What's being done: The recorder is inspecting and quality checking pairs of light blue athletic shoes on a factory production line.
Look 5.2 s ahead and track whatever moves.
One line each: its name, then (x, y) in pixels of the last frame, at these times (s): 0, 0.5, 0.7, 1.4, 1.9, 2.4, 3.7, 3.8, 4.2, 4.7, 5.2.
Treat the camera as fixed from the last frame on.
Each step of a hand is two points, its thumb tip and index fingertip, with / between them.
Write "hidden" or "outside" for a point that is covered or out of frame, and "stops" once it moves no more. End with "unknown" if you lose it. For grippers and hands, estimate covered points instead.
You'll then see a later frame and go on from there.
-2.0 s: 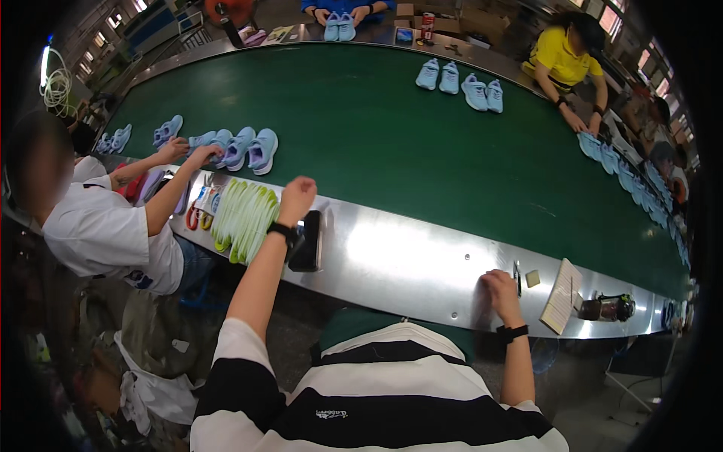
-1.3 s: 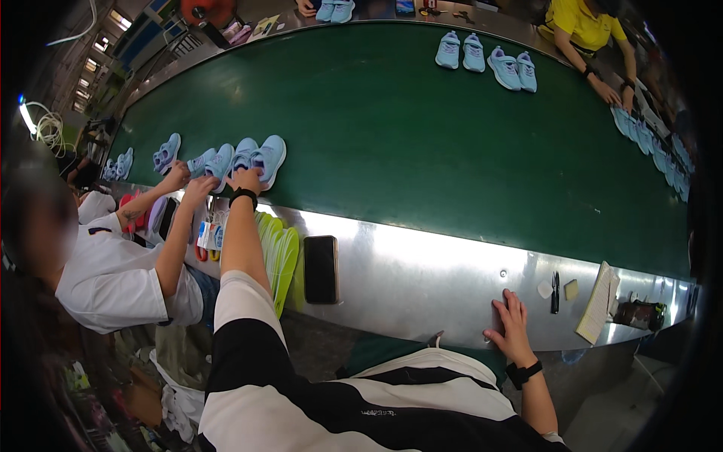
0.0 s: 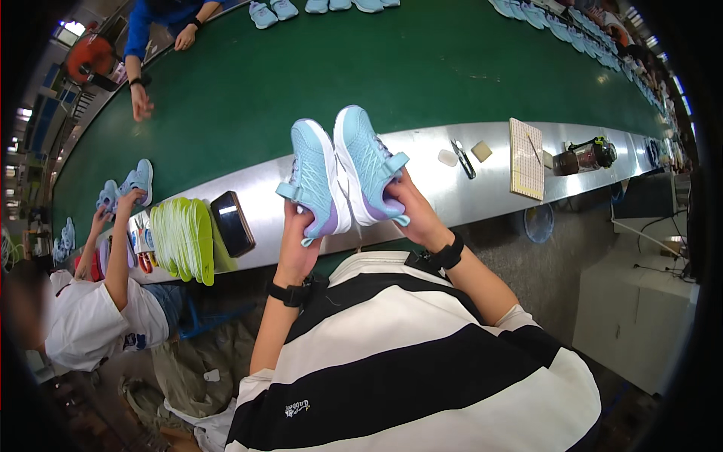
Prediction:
light blue sneaker, left foot: (317, 179) (306, 179) (309, 176) (318, 195) (372, 204) (371, 207) (324, 206) (325, 210) (349, 193) (387, 147) (393, 6)
light blue sneaker, right foot: (367, 165) (365, 169) (354, 169) (369, 184) (363, 173) (363, 173) (363, 173) (363, 173) (389, 186) (405, 118) outside
small tan eraser block: (481, 150) (481, 150) (481, 150) (481, 150) (481, 150) (408, 169) (494, 157) stops
left hand: (309, 212)/(299, 183) (309, 214)/(285, 185) (310, 201)/(287, 181) (322, 232)/(280, 193) (345, 233)/(351, 186) (348, 236)/(359, 186) (329, 225)/(303, 198) (327, 229)/(298, 206) (325, 213)/(328, 203) (315, 218)/(318, 214) (318, 219)/(320, 213)
right hand: (385, 190)/(377, 159) (378, 198)/(386, 154) (356, 184)/(374, 148) (380, 210)/(393, 166) (444, 159)/(454, 152) (397, 172)/(410, 161) (490, 158)/(501, 150) (480, 155)/(490, 141) (376, 218)/(369, 215) (388, 114)/(398, 104) (378, 49)/(382, 41)

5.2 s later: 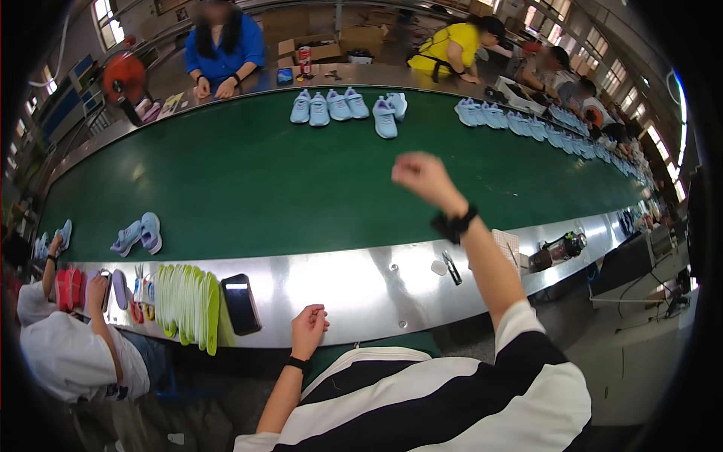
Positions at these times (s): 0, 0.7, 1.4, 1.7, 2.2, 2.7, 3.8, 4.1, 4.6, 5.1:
light blue sneaker, left foot: (127, 238) (127, 238) (138, 231) (157, 219) (335, 293) (344, 296) (328, 274) (338, 295) (343, 284) (452, 195)
light blue sneaker, right foot: (150, 232) (150, 232) (154, 234) (166, 223) (366, 280) (384, 280) (365, 265) (366, 290) (369, 296) (477, 202)
left hand: (322, 313)/(324, 308) (185, 228)/(178, 225) (146, 263)/(137, 253) (165, 241)/(155, 234) (329, 306)/(314, 286) (333, 313)/(332, 298) (321, 283)/(310, 269) (329, 309)/(323, 298) (311, 309)/(312, 301) (301, 312)/(303, 311)
right hand: (397, 175)/(400, 166) (379, 335)/(370, 303) unknown

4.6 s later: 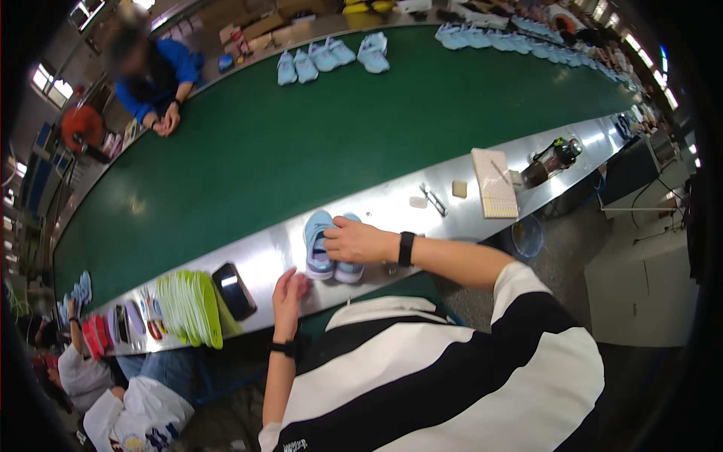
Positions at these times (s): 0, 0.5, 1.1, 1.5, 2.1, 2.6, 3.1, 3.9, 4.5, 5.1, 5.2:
light blue sneaker, left foot: (320, 244) (414, 116) (434, 45) stops
light blue sneaker, right foot: (349, 249) (442, 116) (453, 49) stops
left hand: (295, 278)/(295, 270) (289, 284)/(292, 282) (290, 283)/(292, 280) (309, 271)/(307, 266) (309, 273)/(308, 268) (258, 199)/(263, 188) (265, 190)/(264, 182) (285, 173)/(288, 166) (248, 216)/(246, 198) (399, 276)/(381, 245) (398, 277)/(381, 247)
right hand: (342, 256)/(340, 254) (430, 83)/(440, 82) (366, 214)/(363, 199) (342, 275)/(331, 246) (341, 273)/(329, 245) (313, 280)/(297, 234) (285, 302)/(282, 276) (281, 308)/(290, 281) (308, 204)/(295, 187) (436, 95)/(367, 114) (423, 99)/(355, 119)

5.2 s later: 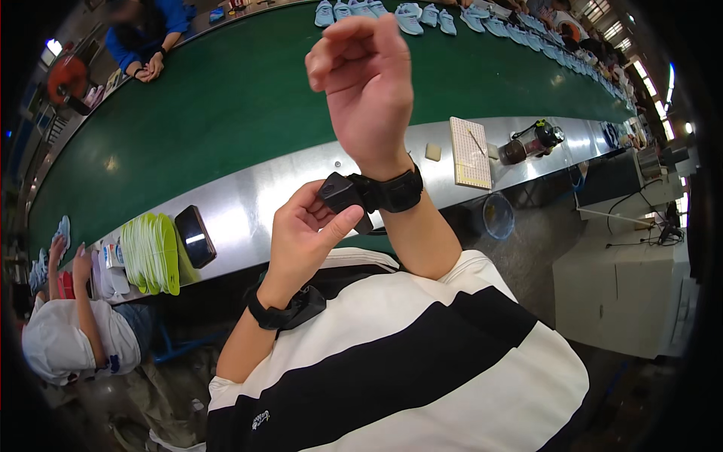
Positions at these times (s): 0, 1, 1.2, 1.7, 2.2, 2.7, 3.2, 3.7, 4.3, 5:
left hand: (359, 213)/(345, 184) (343, 212)/(333, 188) (344, 213)/(333, 188) (344, 205)/(330, 176) (357, 210)/(337, 177) (364, 211)/(345, 178) (355, 208)/(337, 175) (353, 220)/(332, 185) (358, 217)/(337, 182) (347, 212)/(314, 157)
right hand: (398, 26)/(330, 38) (328, 27)/(307, 50) (335, 19)/(315, 41) (318, 16)/(303, 43) (325, 12)/(301, 42) (222, 131)/(228, 120) (226, 107)/(227, 110) (295, 30)/(282, 41) (249, 73)/(247, 83) (218, 170)/(221, 157)

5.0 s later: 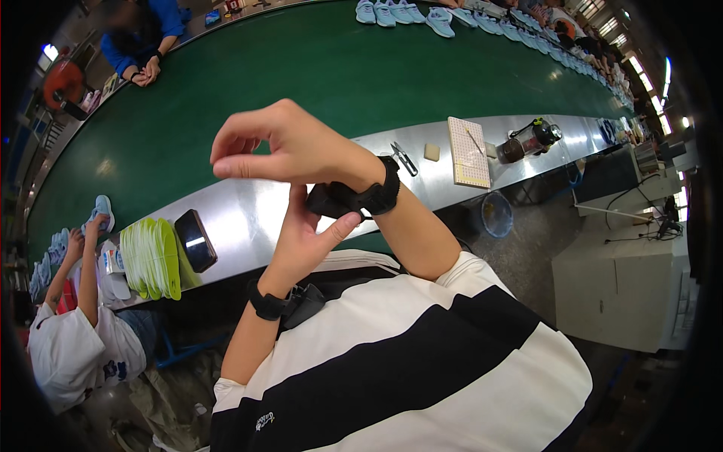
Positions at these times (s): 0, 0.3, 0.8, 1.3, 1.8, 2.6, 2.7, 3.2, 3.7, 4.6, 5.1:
left hand: (352, 214)/(318, 160) (344, 212)/(318, 169) (363, 209)/(336, 169) (346, 218)/(321, 194) (342, 219)/(320, 195) (348, 208)/(313, 172) (349, 209)/(312, 170) (224, 158)/(227, 157) (227, 135)/(232, 136) (193, 142)/(201, 139) (210, 135)/(221, 133)
right hand: (223, 173)/(226, 160) (242, 138)/(246, 130) (247, 94)/(245, 97) (295, 46)/(285, 61) (320, 28)/(307, 44) (225, 143)/(229, 134) (225, 145)/(228, 136) (287, 173)/(288, 166) (245, 259)/(239, 233) (249, 265)/(242, 247) (244, 259)/(241, 239)

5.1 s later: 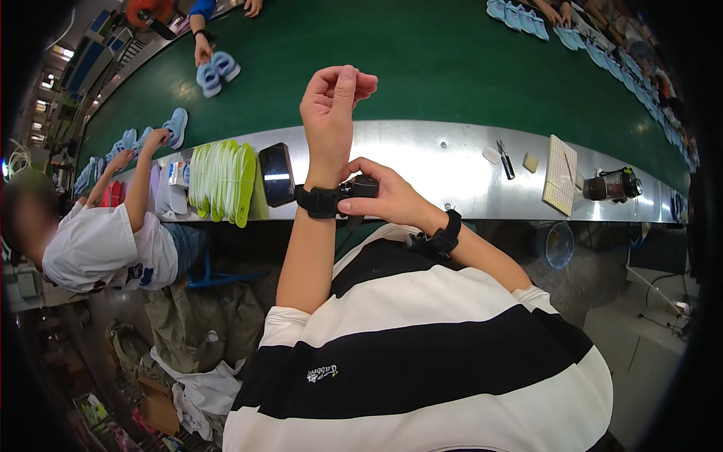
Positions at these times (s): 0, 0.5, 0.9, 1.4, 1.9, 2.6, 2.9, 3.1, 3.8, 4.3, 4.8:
left hand: (348, 71)/(357, 73) (360, 126)/(354, 116) (350, 205)/(343, 167) (359, 206)/(351, 169) (359, 204)/(350, 170) (347, 205)/(336, 172) (349, 203)/(337, 170) (349, 201)/(337, 169) (360, 199)/(345, 174) (365, 198)/(349, 173) (367, 195)/(350, 170)
right hand: (342, 207)/(340, 186) (395, 161)/(398, 123) (420, 193)/(425, 150) (422, 195)/(432, 156) (422, 195)/(432, 157) (411, 191)/(419, 153) (411, 194)/(420, 153) (412, 192)/(420, 151) (424, 194)/(433, 158) stops

